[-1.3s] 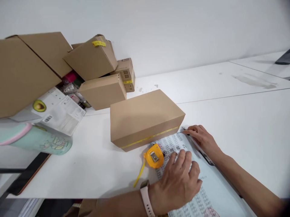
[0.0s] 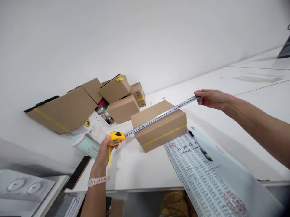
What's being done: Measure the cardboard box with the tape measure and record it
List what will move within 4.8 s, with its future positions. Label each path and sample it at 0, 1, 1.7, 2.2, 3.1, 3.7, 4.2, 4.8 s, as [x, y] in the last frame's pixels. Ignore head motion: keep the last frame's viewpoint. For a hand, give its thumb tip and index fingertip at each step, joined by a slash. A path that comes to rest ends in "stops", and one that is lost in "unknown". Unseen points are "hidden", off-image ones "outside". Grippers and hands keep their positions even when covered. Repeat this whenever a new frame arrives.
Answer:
yellow tape measure: [116, 138] [125, 128] [160, 163] [167, 136] [169, 130] [166, 125] [174, 135] [177, 137]
left hand: [113, 136]/[117, 134] [122, 124]/[127, 126] [161, 168]/[164, 150] [162, 125]/[167, 129] [163, 120]/[169, 124] [161, 115]/[167, 119] [172, 128]/[175, 129] [181, 130]/[173, 128]
right hand: [193, 93]/[197, 96] [168, 106]/[172, 108] [161, 104]/[168, 106] unknown

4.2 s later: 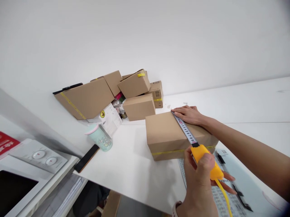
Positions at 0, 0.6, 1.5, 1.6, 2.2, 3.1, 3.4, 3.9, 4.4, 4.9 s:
cardboard box with yellow tape: [179, 135] [179, 135] [172, 134] [173, 134] [183, 124] stops
yellow tape measure: [206, 162] [208, 164] [135, 145] [135, 143] [139, 117] [164, 134] [162, 135] [165, 137] [168, 132] [168, 129]
left hand: [209, 154]/[206, 151] [222, 160]/[200, 147] [137, 145]/[132, 138] [136, 143]/[133, 137] [140, 111]/[138, 112] [163, 124]/[171, 131] [161, 124]/[170, 132] [164, 126]/[173, 133] [166, 122]/[175, 128] [166, 120]/[175, 125]
right hand: [174, 112]/[170, 112] [174, 113]/[170, 112] [208, 143]/[200, 126] [206, 144]/[200, 125] [199, 102]/[199, 108] [189, 106]/[183, 99] [189, 107]/[180, 102] stops

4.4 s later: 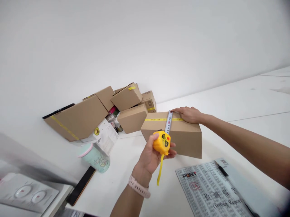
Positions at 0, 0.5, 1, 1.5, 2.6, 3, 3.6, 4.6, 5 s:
cardboard box with yellow tape: [174, 133] [174, 133] [174, 133] [174, 133] [174, 133] [177, 130] [207, 158] [188, 132] [190, 141]
yellow tape measure: [162, 143] [162, 140] [163, 140] [165, 177] [134, 130] [135, 137] [159, 195] [148, 153] [152, 160]
black and clear pen: [234, 186] [234, 186] [234, 186] [234, 186] [231, 149] [224, 135] outside [246, 139] [252, 147]
left hand: [159, 133]/[168, 138] [159, 131]/[168, 135] [161, 133]/[168, 136] [170, 191]/[166, 158] [130, 126]/[138, 125] [131, 134]/[136, 131] [157, 198]/[155, 174] [149, 153]/[150, 144] [156, 158]/[157, 152]
right hand: [179, 114]/[171, 111] [179, 114]/[171, 111] [178, 111]/[172, 106] [169, 114]/[167, 117] [232, 143]/[227, 139] [214, 128]/[214, 131] [260, 156]/[257, 162] [220, 131]/[225, 131] [224, 144]/[228, 139]

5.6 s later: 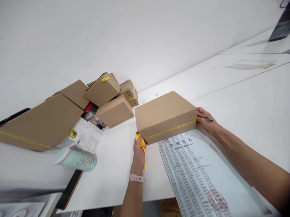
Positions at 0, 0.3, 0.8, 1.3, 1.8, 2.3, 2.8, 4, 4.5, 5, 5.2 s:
yellow tape measure: [140, 141] [129, 133] [158, 108] stops
black and clear pen: [205, 117] [215, 116] [202, 160] [234, 145] [209, 127] stops
left hand: [142, 136]/[143, 133] [134, 133]/[127, 129] [162, 115]/[158, 102] [194, 159]/[196, 152] [205, 168]/[193, 144] stops
right hand: [191, 118]/[193, 114] [209, 118]/[209, 115] [199, 155]/[194, 159] [207, 137]/[203, 133] [186, 130]/[193, 133] [187, 131]/[194, 134] stops

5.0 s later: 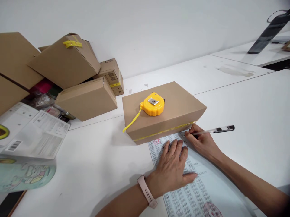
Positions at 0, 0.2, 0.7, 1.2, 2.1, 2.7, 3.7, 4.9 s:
black and clear pen: [210, 131] [210, 131] [210, 131] [217, 136] [208, 129] [207, 129] [209, 129] [217, 154]
right hand: [184, 132]/[191, 137] [184, 133]/[191, 137] [184, 133]/[191, 137] [187, 133]/[191, 134] [185, 133]/[189, 136] [185, 134]/[190, 137] [185, 133]/[190, 136] [199, 138]/[196, 137]

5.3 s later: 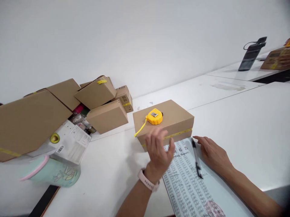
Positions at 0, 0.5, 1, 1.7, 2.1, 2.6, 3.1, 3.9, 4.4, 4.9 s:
yellow tape measure: [155, 116] [156, 114] [158, 123] [119, 126] [125, 125] [125, 128] [121, 128] [177, 168] [173, 141] [173, 141]
left hand: [169, 139]/[168, 131] [155, 108]/[154, 108] [153, 114]/[157, 118] [116, 118]/[120, 123] [122, 118]/[126, 122] [120, 121]/[125, 126] [117, 121]/[123, 126] [171, 165]/[183, 158] [171, 129]/[175, 133] [171, 131]/[175, 133]
right hand: [202, 146]/[193, 139] [207, 130]/[201, 128] [169, 110]/[172, 127] [178, 106]/[181, 110] [174, 106]/[176, 112] [175, 106]/[176, 112] [174, 106]/[177, 113] [157, 99]/[161, 106] [156, 104]/[152, 105] [154, 106]/[153, 108]

